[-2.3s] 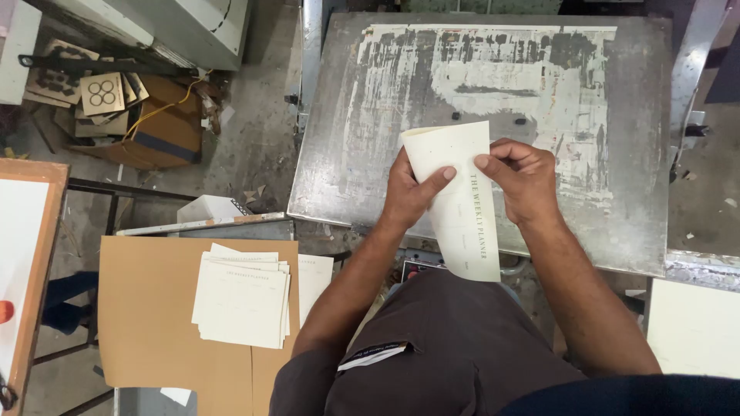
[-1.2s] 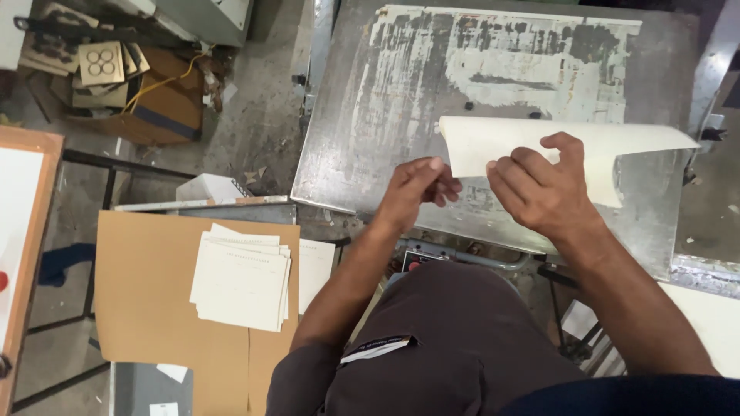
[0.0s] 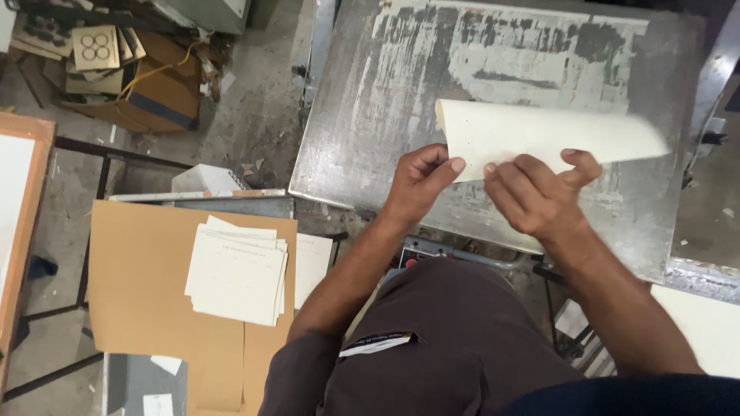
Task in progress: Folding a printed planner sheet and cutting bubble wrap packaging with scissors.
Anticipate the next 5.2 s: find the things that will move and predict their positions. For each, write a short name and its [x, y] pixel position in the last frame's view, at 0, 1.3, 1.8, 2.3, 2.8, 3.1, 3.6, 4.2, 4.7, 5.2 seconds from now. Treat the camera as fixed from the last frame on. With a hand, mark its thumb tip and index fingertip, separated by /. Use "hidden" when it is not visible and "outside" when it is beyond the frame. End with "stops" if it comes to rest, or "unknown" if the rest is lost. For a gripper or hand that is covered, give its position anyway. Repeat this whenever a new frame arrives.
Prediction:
cream printed weekly planner sheet: [538, 136] [491, 174] [481, 195] [477, 196] stops
left hand: [458, 163]/[457, 175] [477, 172]/[468, 161] [481, 181]/[472, 172] [481, 179]/[469, 176] stops
right hand: [492, 172]/[491, 177] [523, 149]/[524, 147] [521, 160]/[522, 160] [514, 166]/[515, 161] stops

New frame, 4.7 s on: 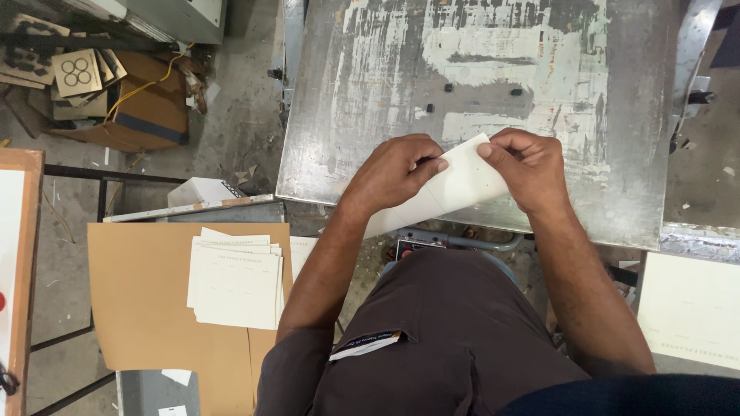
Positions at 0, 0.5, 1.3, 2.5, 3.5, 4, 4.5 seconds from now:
left hand: [446, 164]/[439, 166] [446, 166]/[438, 166] [445, 169]/[435, 167] [441, 169]/[435, 167] [440, 169]/[433, 169] [439, 168]/[433, 170] [447, 146]/[444, 145]
right hand: [482, 148]/[483, 151] [480, 149]/[481, 147] [480, 152]/[480, 148] [474, 151]/[477, 151] [473, 150]/[474, 154] [470, 150]/[472, 153] [465, 121]/[471, 121]

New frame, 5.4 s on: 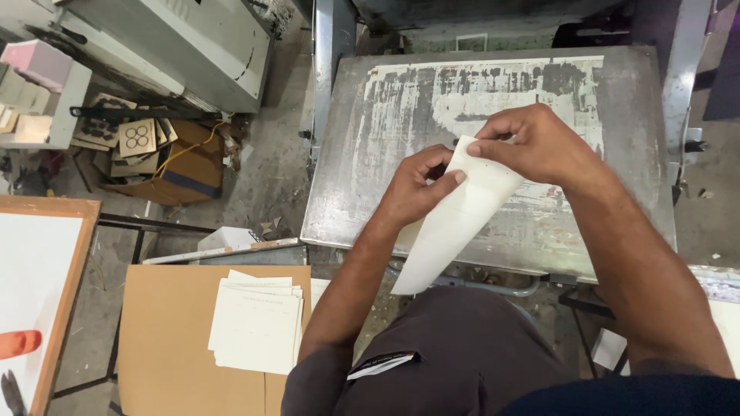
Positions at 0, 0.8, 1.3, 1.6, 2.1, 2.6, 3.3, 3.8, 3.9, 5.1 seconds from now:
cream printed weekly planner sheet: [458, 210] [491, 175] [506, 210] [496, 222] [495, 203] [496, 168] [505, 192] [509, 198] stops
left hand: [462, 176]/[464, 170] [533, 150]/[548, 124] [539, 176]/[536, 172] [517, 175]/[521, 175] [500, 164]/[493, 166] [449, 142]/[450, 149] [448, 172]/[451, 179] [451, 177]/[456, 182] stops
right hand: [473, 149]/[476, 148] [570, 143]/[567, 145] [558, 178]/[563, 173] [540, 175]/[540, 171] [517, 160]/[520, 151] [510, 175]/[532, 104] [493, 182]/[498, 136] [494, 184]/[505, 141] [495, 186]/[506, 142] [494, 188]/[503, 158]

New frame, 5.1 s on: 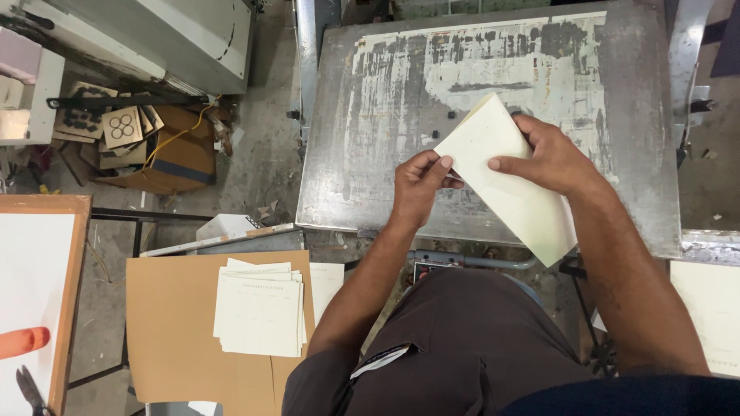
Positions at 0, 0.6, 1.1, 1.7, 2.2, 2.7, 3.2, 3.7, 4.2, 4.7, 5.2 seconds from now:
cream printed weekly planner sheet: [509, 179] [499, 179] [490, 183] [495, 186] [497, 185] [515, 177] [464, 183] [419, 170] [343, 235] [352, 232] [397, 216]
left hand: [446, 159]/[454, 160] [440, 154]/[447, 157] [443, 157]/[445, 163] [446, 159]/[454, 152] [450, 160]/[457, 146] [428, 151]/[433, 143] [391, 158]/[393, 147] [410, 210]/[385, 178] [323, 250]/[333, 239] [315, 253]/[328, 244] [353, 217]/[362, 211]
right hand: [490, 166]/[499, 134] [483, 167]/[492, 133] [488, 160]/[489, 134] [499, 148]/[495, 131] [504, 144]/[496, 129] [522, 122]/[507, 122] [520, 165]/[513, 159] [446, 176]/[439, 173] [357, 231]/[345, 206] [373, 192]/[374, 188] [436, 188]/[434, 183]

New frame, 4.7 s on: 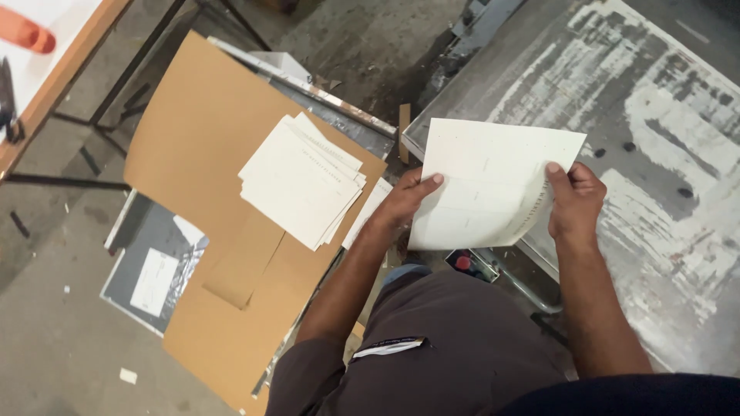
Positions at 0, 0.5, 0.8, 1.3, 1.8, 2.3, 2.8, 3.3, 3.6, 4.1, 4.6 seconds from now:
cream printed weekly planner sheet: [491, 185] [537, 202] [569, 206] [593, 215] [597, 214] [591, 218] [589, 228] [578, 247] [561, 238] [572, 235] [566, 228]
left hand: [441, 178]/[451, 176] [496, 171]/[503, 170] [534, 173]/[538, 173] [562, 176]/[565, 176] [565, 176]/[568, 175] [564, 181]/[563, 180] [540, 211]/[541, 200] [540, 224]/[544, 201] [525, 224]/[527, 209] [538, 233]/[540, 206] [528, 232]/[533, 202]
right hand: [552, 166]/[551, 162] [611, 208]/[609, 201] [643, 232]/[647, 221] [701, 235]/[705, 226] [704, 232]/[703, 226] [689, 233]/[689, 228] [670, 245]/[668, 242] [650, 258]/[654, 253] [608, 276]/[624, 267] [579, 334]/[589, 328] [501, 394]/[505, 392]

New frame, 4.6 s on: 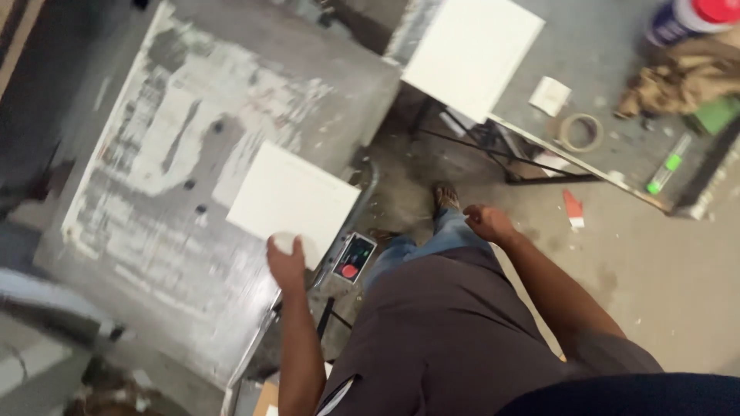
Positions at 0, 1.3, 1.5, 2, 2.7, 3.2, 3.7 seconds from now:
left hand: [298, 238]/[270, 238] [388, 228]/[369, 214] [392, 243]/[375, 230] [382, 266]/[359, 257] [393, 350]/[378, 354] [386, 397]/[379, 404] outside
right hand: [466, 219]/[465, 211] [586, 103]/[581, 93] [572, 94]/[563, 79] [567, 87]/[570, 78] [427, 148]/[412, 148] [382, 186]/[375, 188] [377, 254]/[370, 256]

